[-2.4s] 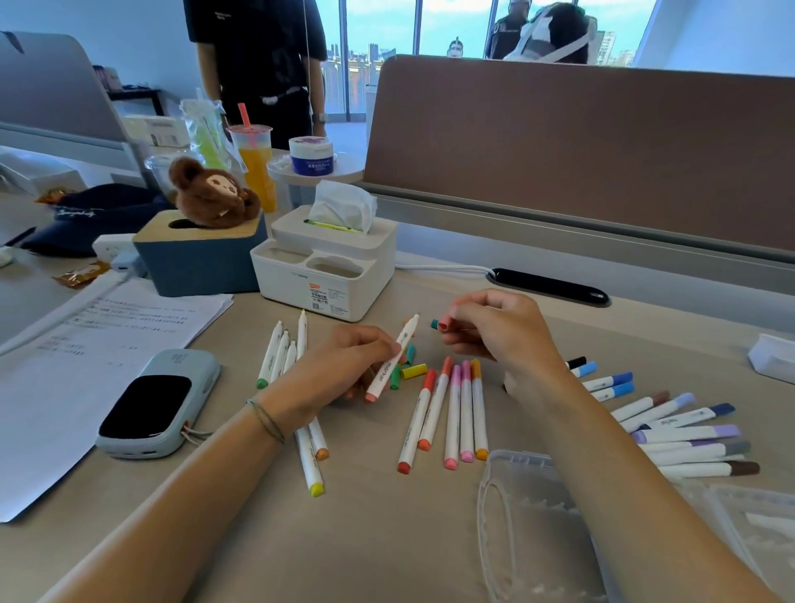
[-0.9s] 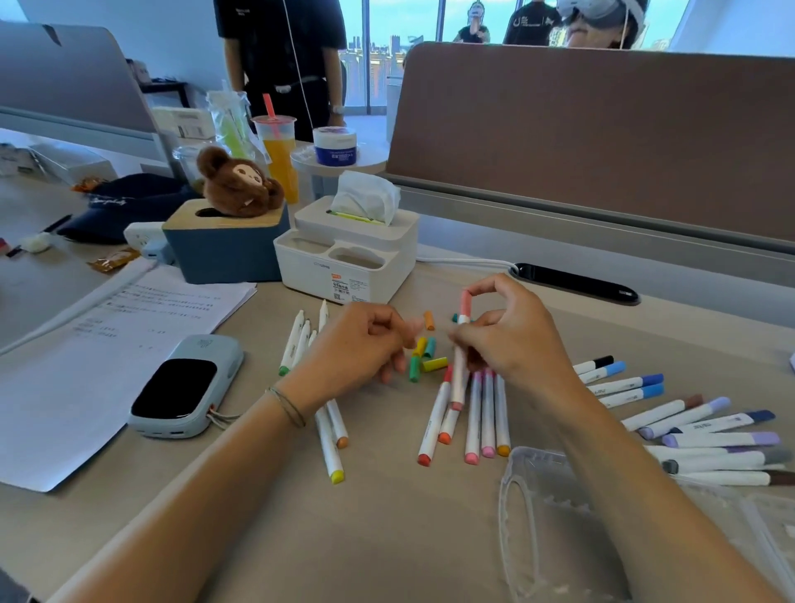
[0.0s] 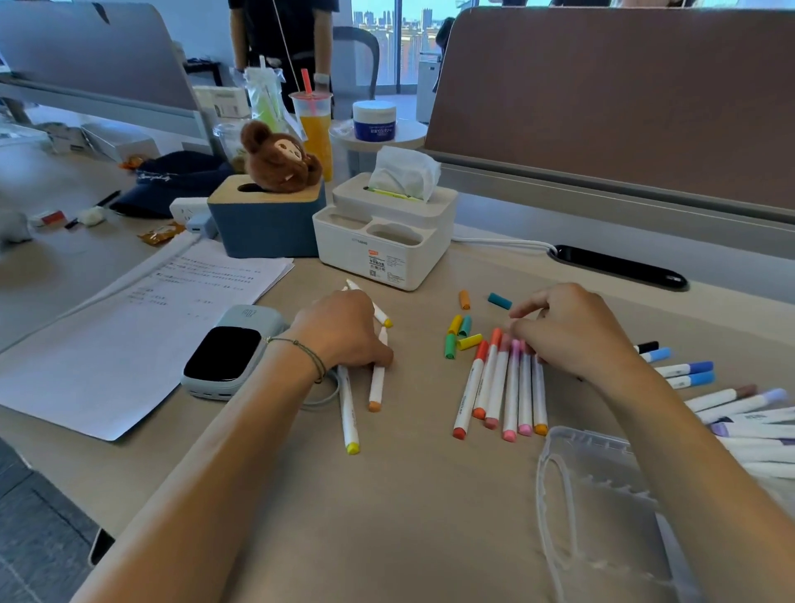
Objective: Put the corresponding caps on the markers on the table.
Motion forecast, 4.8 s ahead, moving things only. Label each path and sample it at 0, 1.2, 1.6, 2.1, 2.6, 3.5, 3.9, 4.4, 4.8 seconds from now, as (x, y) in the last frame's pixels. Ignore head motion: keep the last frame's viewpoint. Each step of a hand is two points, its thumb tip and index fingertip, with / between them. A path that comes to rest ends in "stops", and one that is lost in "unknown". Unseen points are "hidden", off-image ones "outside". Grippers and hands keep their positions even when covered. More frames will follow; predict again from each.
white marker with light orange end: (378, 372) (444, 331) (465, 332) (479, 328) (503, 332) (513, 377) stops
light orange marker cap: (465, 300) (503, 288) (511, 296) (492, 278) (505, 285) hidden hidden hidden hidden
white marker with lemon yellow end: (348, 410) (348, 410) (348, 410) (348, 410) (348, 410) (348, 410) (365, 402) (412, 341) (411, 335)
lemon yellow marker cap: (470, 341) (470, 341) (470, 341) (470, 341) (470, 341) (470, 341) (470, 341) (464, 349) (476, 316)
left hand: (393, 354)/(362, 345) (458, 320)/(460, 329) (469, 325)/(477, 330) (482, 332)/(453, 309) (451, 298)/(432, 316) (380, 374)/(334, 349) (400, 370)/(362, 362) (416, 301)/(422, 320) (432, 296)/(434, 313)
right hand: (509, 322)/(505, 316) (517, 283)/(508, 285) (523, 280)/(511, 292) (463, 310)/(485, 266) (487, 311)/(496, 266) (490, 322)/(494, 298) (490, 320)/(486, 313) (464, 338)/(456, 332) (474, 316)/(475, 316)

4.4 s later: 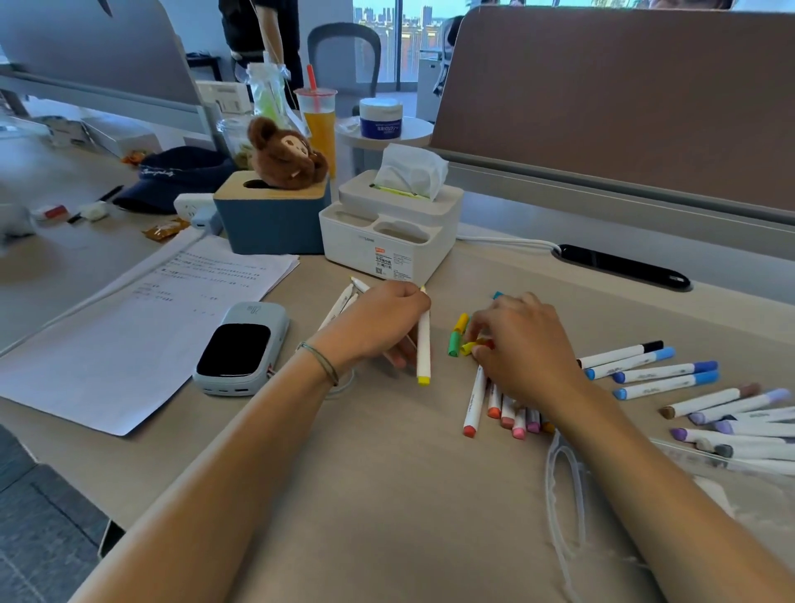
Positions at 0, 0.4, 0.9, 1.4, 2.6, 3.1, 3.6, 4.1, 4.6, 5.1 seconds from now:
white marker with lemon yellow end: (424, 338) (423, 333) (451, 334) (459, 330) (478, 386) (432, 379) stops
lemon yellow marker cap: (471, 347) (484, 314) (495, 293) (490, 285) (491, 332) (453, 340) stops
white marker with turquoise end: (356, 320) (356, 320) (356, 320) hidden (350, 328) (395, 317) (409, 331) (400, 326) (441, 326) (451, 328)
green marker cap: (453, 343) (453, 343) (453, 343) (453, 343) (453, 343) (453, 343) (453, 343) (438, 329) (497, 286) (480, 287)
left hand: (424, 299)/(430, 318) (440, 294)/(442, 311) (465, 310)/(475, 315) (478, 320)/(456, 292) (370, 316)/(337, 310) (398, 295)/(392, 320) (413, 320)/(416, 322) (412, 309)/(414, 318) (455, 314)/(458, 324) (465, 312)/(465, 320)
right hand: (471, 336)/(463, 330) (482, 314)/(483, 314) (507, 286)/(491, 285) (469, 301)/(474, 275) (471, 343)/(480, 327) (478, 337)/(480, 327) (500, 313)/(481, 302) (423, 343)/(440, 326) (514, 279)/(502, 281) (492, 289)/(485, 268)

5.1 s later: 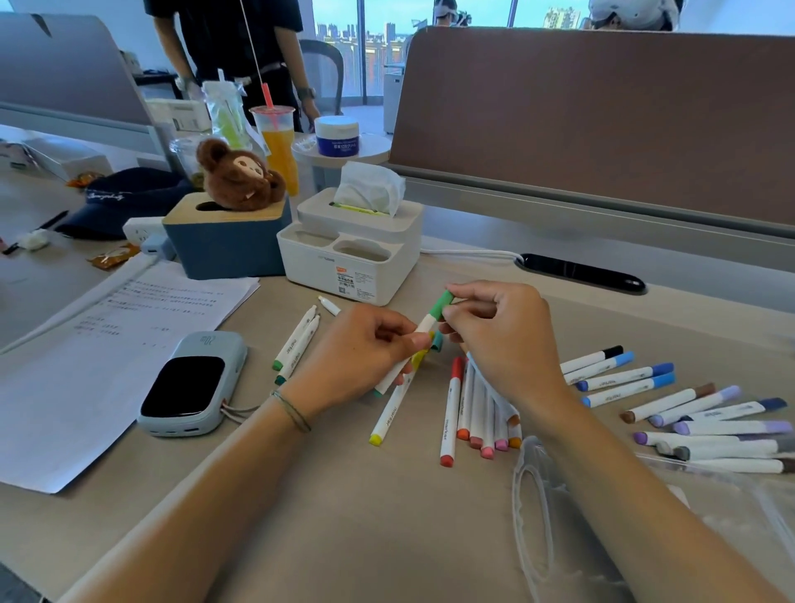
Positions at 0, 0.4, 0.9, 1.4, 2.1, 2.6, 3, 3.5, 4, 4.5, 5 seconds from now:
white marker with turquoise end: (405, 354) (389, 358) (355, 400) stops
green marker cap: (441, 305) (428, 318) (378, 343) stops
white marker with golden yellow end: (329, 305) (329, 305) (329, 305) (353, 328) (386, 318) (381, 321) (418, 339) (432, 346) (432, 348) (430, 347) (430, 365)
golden yellow marker cap: (426, 340) (426, 340) (426, 340) (426, 340) hidden hidden (478, 322) (482, 289) (470, 292) (465, 290) (462, 309)
left hand: (427, 331)/(428, 339) (415, 341)/(399, 355) (361, 320)/(340, 337) (345, 303)/(342, 295) (385, 302)/(393, 299) (385, 304)/(391, 302) (421, 325)/(430, 314) (445, 341)/(447, 321) (448, 340)/(446, 323) (440, 332)/(444, 327) (436, 336)/(435, 344)
right hand: (452, 307)/(444, 285) (436, 315)/(428, 295) (455, 315)/(438, 316) (473, 305)/(455, 310) (414, 334)/(434, 337) (420, 336)/(409, 328) (485, 302)/(472, 305) (500, 275)/(499, 278) (482, 282)/(482, 280) (464, 295)/(475, 280) (450, 314)/(467, 302)

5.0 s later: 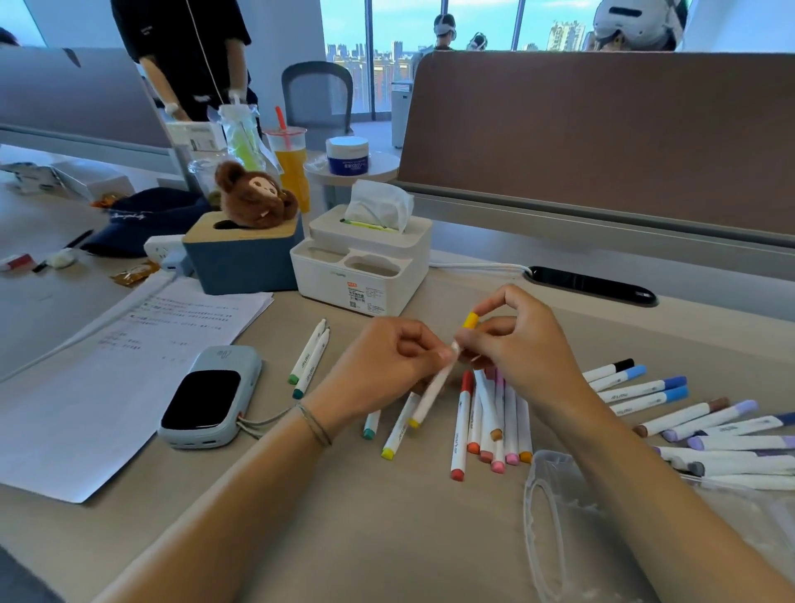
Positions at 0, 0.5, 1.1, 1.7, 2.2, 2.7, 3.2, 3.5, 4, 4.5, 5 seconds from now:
white marker with golden yellow end: (439, 378) (439, 440) stops
golden yellow marker cap: (470, 323) (435, 387) stops
white marker with dark teal end: (312, 363) (304, 367) (372, 348) (397, 340) (425, 352) (424, 359) (395, 406) (364, 414) stops
dark teal marker cap: (476, 325) (476, 325) (476, 325) (472, 315) (476, 319) (459, 331) (432, 368) (391, 373) (391, 373) hidden hidden
white marker with green end: (307, 352) (307, 352) (307, 352) (307, 352) (307, 352) (307, 352) (313, 341) (317, 335) (380, 344) (402, 350) (430, 366)
turquoise marker cap: (455, 353) (455, 353) (455, 353) (455, 353) (455, 353) (455, 353) (455, 353) (455, 353) (455, 353) (456, 330) (477, 316)
left hand: (444, 349)/(443, 357) (326, 337)/(305, 344) (380, 326)/(378, 346) (409, 334)/(421, 334) (430, 353)/(439, 352) (431, 357)/(438, 350) (320, 316)/(327, 321) (327, 336)/(311, 331) (392, 328)/(390, 328) (410, 331)/(413, 331) (445, 355)/(445, 348)
right hand: (458, 328)/(474, 316) (460, 350)/(457, 360) (500, 327)/(490, 330) (475, 318)/(478, 323) (493, 310)/(479, 309) (473, 314)/(461, 304) (453, 346)/(441, 351) (457, 345)/(444, 343) (463, 335)/(456, 329) (459, 317)/(453, 314) (490, 306)/(487, 301)

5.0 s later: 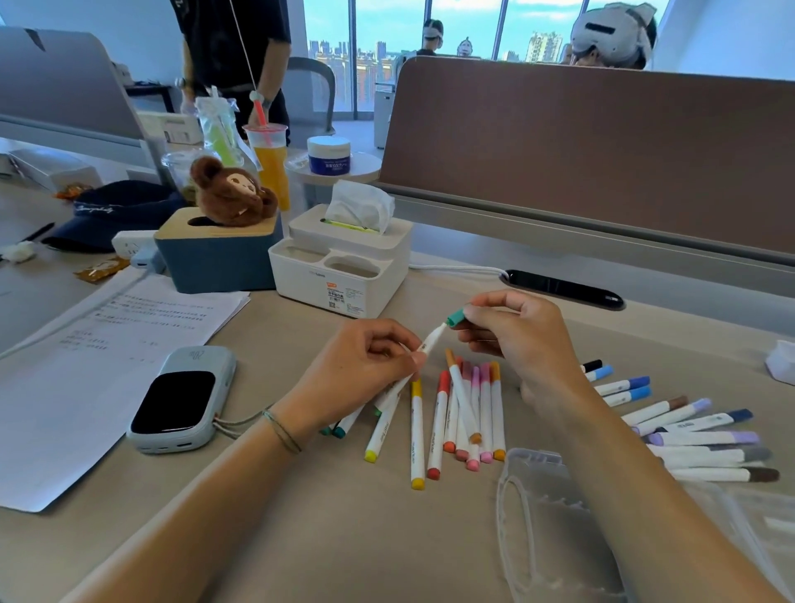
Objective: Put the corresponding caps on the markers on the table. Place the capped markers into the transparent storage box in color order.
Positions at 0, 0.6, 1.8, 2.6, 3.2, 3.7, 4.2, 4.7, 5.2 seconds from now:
white marker with golden yellow end: (417, 441) (417, 441) (415, 459) (378, 433) stops
white marker with green end: (410, 368) (404, 378) (397, 457) (372, 424) stops
turquoise marker cap: (456, 318) (439, 329) hidden hidden hidden hidden hidden hidden hidden
white marker with red cap: (439, 424) (439, 424) (439, 424) (413, 395) (429, 359) (546, 473) (543, 498) (539, 535) (538, 544)
white marker with red-orange cap: (452, 413) (452, 413) (452, 413) (448, 409) (494, 368) (615, 479) (609, 461) (562, 479) (569, 480)
left hand: (424, 356)/(425, 350) (422, 359)/(423, 358) (450, 390)/(427, 394) (416, 368)/(391, 388) (431, 340)/(439, 355) (578, 483)/(573, 458) (594, 517)/(573, 476) (559, 542)/(532, 472) (582, 589)/(553, 472)
right hand: (469, 309)/(466, 304) (449, 317)/(450, 319) (494, 362)/(491, 380) (436, 385)/(465, 393) (485, 356)/(485, 387) (609, 474)/(598, 488) (564, 455)/(573, 497) (541, 491)/(545, 516) (551, 495)/(556, 516)

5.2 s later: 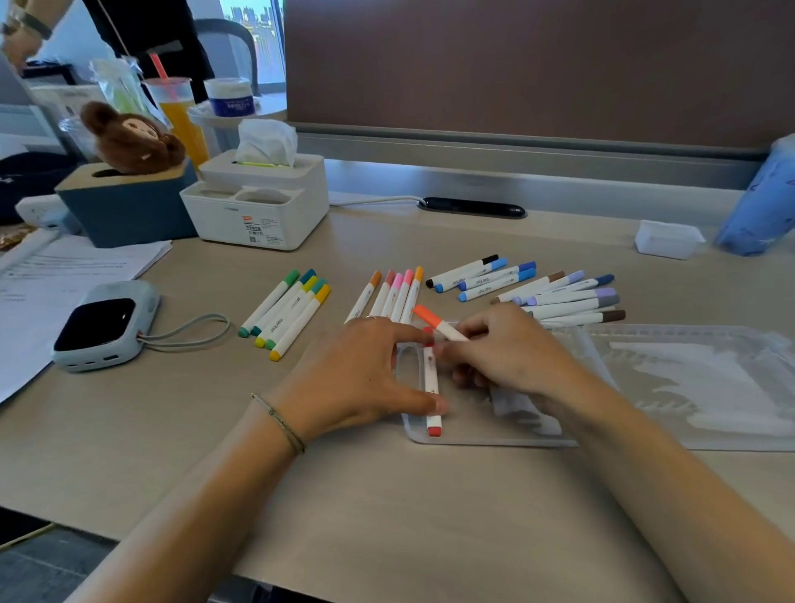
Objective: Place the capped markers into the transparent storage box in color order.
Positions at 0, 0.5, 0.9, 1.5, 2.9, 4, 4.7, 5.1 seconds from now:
white marker with salmon end: hidden hidden hidden hidden hidden (368, 256) (461, 345) (464, 394)
salmon marker cap: hidden hidden hidden hidden hidden (374, 209) (463, 277) hidden
white marker with red-orange cap: (451, 332) (465, 361) (446, 374) (448, 382) stops
white marker with pink cap: (401, 297) (401, 297) (401, 297) (401, 297) (401, 297) (401, 297) (491, 289) (481, 340)
left hand: (452, 396)/(440, 329) (452, 404)/(439, 323) (449, 413)/(443, 322) (461, 407)/(441, 326) (415, 289)/(380, 302) (375, 261)/(381, 271) (466, 333)/(469, 325) (451, 371)/(429, 351)
right hand: (434, 343)/(439, 357) (459, 354)/(451, 350) (438, 357)/(441, 366) (434, 364)/(448, 374) (429, 278)/(423, 292) (391, 290)/(405, 294) (456, 304)/(470, 331) (455, 359)/(472, 374)

